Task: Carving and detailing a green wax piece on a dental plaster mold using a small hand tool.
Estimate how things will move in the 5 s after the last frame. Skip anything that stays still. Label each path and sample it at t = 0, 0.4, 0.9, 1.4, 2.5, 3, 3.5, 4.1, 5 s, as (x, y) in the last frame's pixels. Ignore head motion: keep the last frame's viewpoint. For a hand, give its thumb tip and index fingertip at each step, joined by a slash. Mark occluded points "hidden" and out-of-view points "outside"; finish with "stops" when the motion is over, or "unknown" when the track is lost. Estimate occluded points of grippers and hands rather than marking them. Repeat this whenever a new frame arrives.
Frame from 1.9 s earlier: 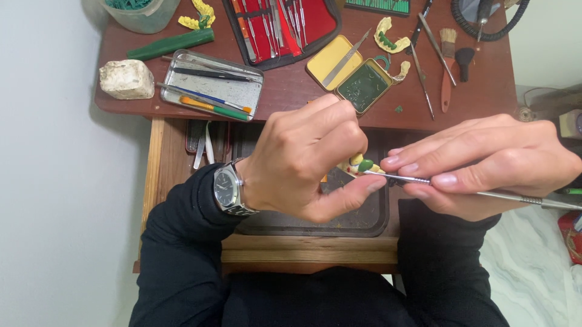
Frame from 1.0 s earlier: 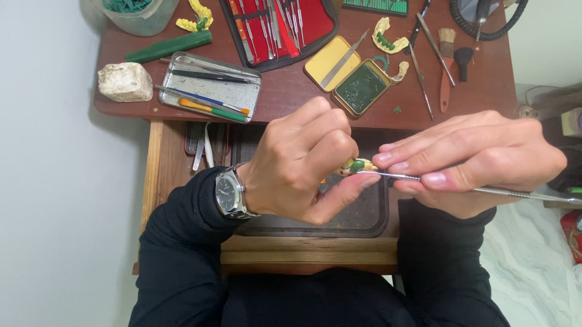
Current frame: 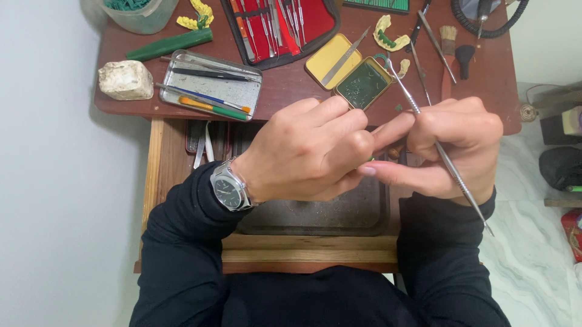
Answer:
pale yellow plaster dental mold: hidden hidden hidden hidden hidden hidden hidden (350, 178) (347, 142)
steel wax carver with spatula tip: (436, 144) (436, 147) (425, 152) (403, 156) (403, 159) (414, 161) (403, 168) (400, 177) (469, 174)
left hand: (371, 155)/(391, 126) (361, 158)/(375, 138) (363, 147)/(363, 141) (366, 137)/(361, 136) (370, 146)/(364, 144) (371, 148)/(363, 147) (366, 162)/(379, 136) (360, 170)/(366, 148) (364, 152)/(367, 148)
right hand: (370, 170)/(437, 166) (368, 171)/(431, 168) (368, 174)/(418, 174) (352, 168)/(384, 163) (352, 171)/(375, 159) (365, 177)/(405, 171) (357, 170)/(384, 171) (359, 168)/(396, 186) (367, 176)/(440, 195)

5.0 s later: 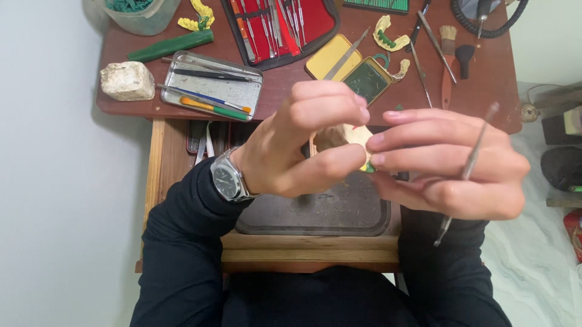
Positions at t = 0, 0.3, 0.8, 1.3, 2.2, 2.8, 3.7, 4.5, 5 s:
pale yellow plaster dental mold: (346, 142) (356, 143) (356, 157) (355, 155) (349, 142) (370, 167) (380, 169) (378, 172) (298, 20)
small green wax piece: (370, 167) (378, 165) (375, 163) (372, 153) (370, 145) hidden hidden hidden (405, 164)
steel wax carver with spatula tip: (467, 173) (484, 188) (466, 197) (448, 201) (442, 185) (465, 152) (460, 142) (467, 146) (491, 144)
left hand: (362, 152)/(365, 148) (369, 188)/(389, 76) (356, 184)/(358, 149) (354, 171)/(360, 149) (355, 163)/(361, 121) (381, 186)/(390, 185) (386, 174)/(406, 185) (385, 194)/(397, 194) (321, 36)/outside
right hand: (365, 175)/(438, 194) (375, 179)/(439, 203) (450, 198)/(469, 186) (406, 202)/(434, 194) (391, 171)/(412, 181) (396, 158)/(448, 152) (398, 156)/(443, 140) (403, 166)/(447, 147) (418, 166)/(474, 151)

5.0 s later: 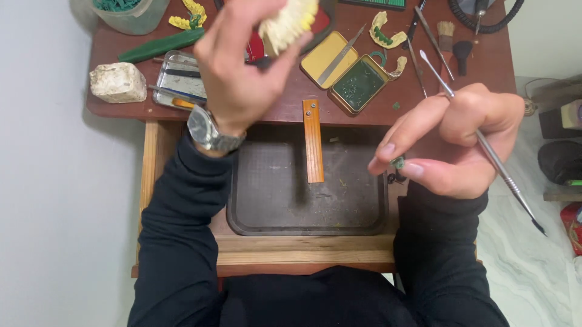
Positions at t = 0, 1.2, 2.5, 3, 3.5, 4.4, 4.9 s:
pale yellow plaster dental mold: (288, 23) (248, 16) stops
small green wax piece: (398, 163) (370, 133) hidden (336, 110) (340, 133) hidden hidden
steel wax carver with spatula tip: (483, 143) (456, 122) hidden hidden hidden hidden hidden
soft black dusting brush: (462, 56) (462, 56) hidden (463, 57) (443, 82) (374, 151) (382, 133)
left hand: (313, 38)/(281, 2) (376, 150)/(376, 126) (319, 102)/(310, 88) (341, 124)/(325, 106) (340, 152)/(329, 129) (341, 150)/(338, 130) (342, 152)/(335, 134)
right hand: (411, 166)/(466, 149) (381, 145)/(445, 130) outside (467, 60)/(484, 62) (449, 75)/(472, 42) (373, 170)/(375, 168) (420, 159)/(441, 150)

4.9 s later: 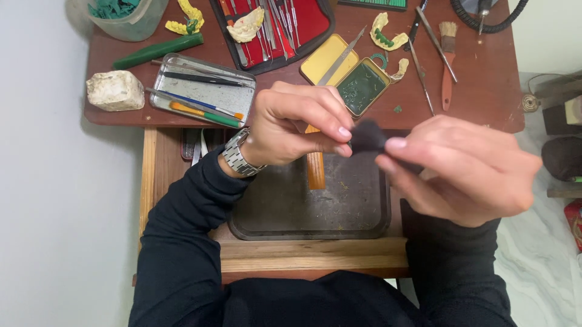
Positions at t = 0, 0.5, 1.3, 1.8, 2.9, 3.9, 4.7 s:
small green wax piece: hidden (341, 148) (350, 151) (346, 136) (260, 90) (272, 84) (246, 65)
soft black dusting brush: (384, 145) (410, 168) (378, 174) (484, 38) (460, 44) stops
left hand: (343, 159)/(336, 141) (338, 164)/(329, 145) (343, 164)/(333, 154) (340, 148)/(333, 139) (269, 109)/(240, 93) (280, 96)/(254, 88) (257, 82)/(222, 54)
right hand: (421, 166)/(443, 158) (437, 173)/(460, 163) (381, 173)/(393, 164) (488, 47)/(500, 40) (325, 39)/(320, 27) (278, 52)/(286, 51) (273, 21)/(270, 16)

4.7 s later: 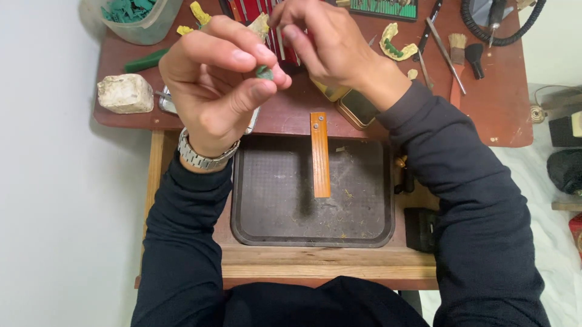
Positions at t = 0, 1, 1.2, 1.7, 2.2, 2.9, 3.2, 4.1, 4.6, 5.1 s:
small green wax piece: (265, 74) (321, 120) (336, 127) (341, 140) (344, 156) (345, 159) (347, 160) (347, 163) stops
thin steel probe with curved tips: hidden (544, 89) (481, 156) (436, 209) (434, 216) (434, 219) (436, 220) stops
left hand: (274, 89)/(244, 63) (324, 136)/(305, 119) (340, 142)/(325, 126) (346, 155)/(329, 136) (347, 171)/(328, 150) (349, 174)/(327, 163) (349, 175)/(329, 165) (346, 172)/(330, 171) (349, 172)/(331, 171) (341, 172)/(331, 173)
right hand: (288, 32)/(286, 27) (556, 117)/(545, 99) outside/(486, 175) (391, 202)/(421, 189) (392, 206)/(423, 197) (389, 206)/(421, 200) (390, 207)/(424, 198) (391, 211)/(424, 205) stops

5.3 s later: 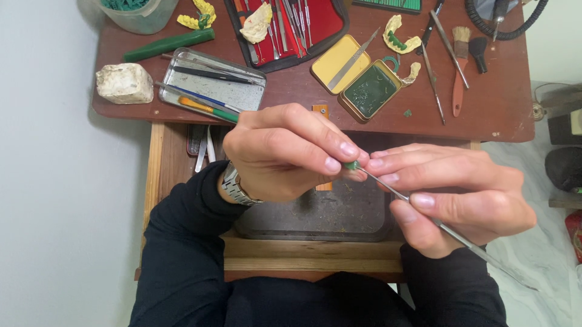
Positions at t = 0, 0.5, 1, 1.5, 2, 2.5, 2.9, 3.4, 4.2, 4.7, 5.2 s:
left hand: (345, 173)/(335, 174) (351, 176)/(329, 167) (351, 175)/(328, 165) (351, 178)/(329, 168) (350, 171)/(332, 168) (350, 169)/(335, 165) (348, 166)/(335, 165) (350, 172)/(331, 165) (346, 172)/(332, 169) (348, 175)/(333, 172) (354, 183)/(332, 172)
right hand: (397, 212)/(429, 204) (393, 211)/(425, 206) (391, 210)/(423, 205) (392, 215)/(428, 211) (394, 215)/(426, 208) (399, 209)/(433, 207) (394, 210)/(426, 205) (394, 210)/(427, 205) (400, 216)/(438, 209) (398, 217)/(431, 215) (396, 218)/(426, 216)

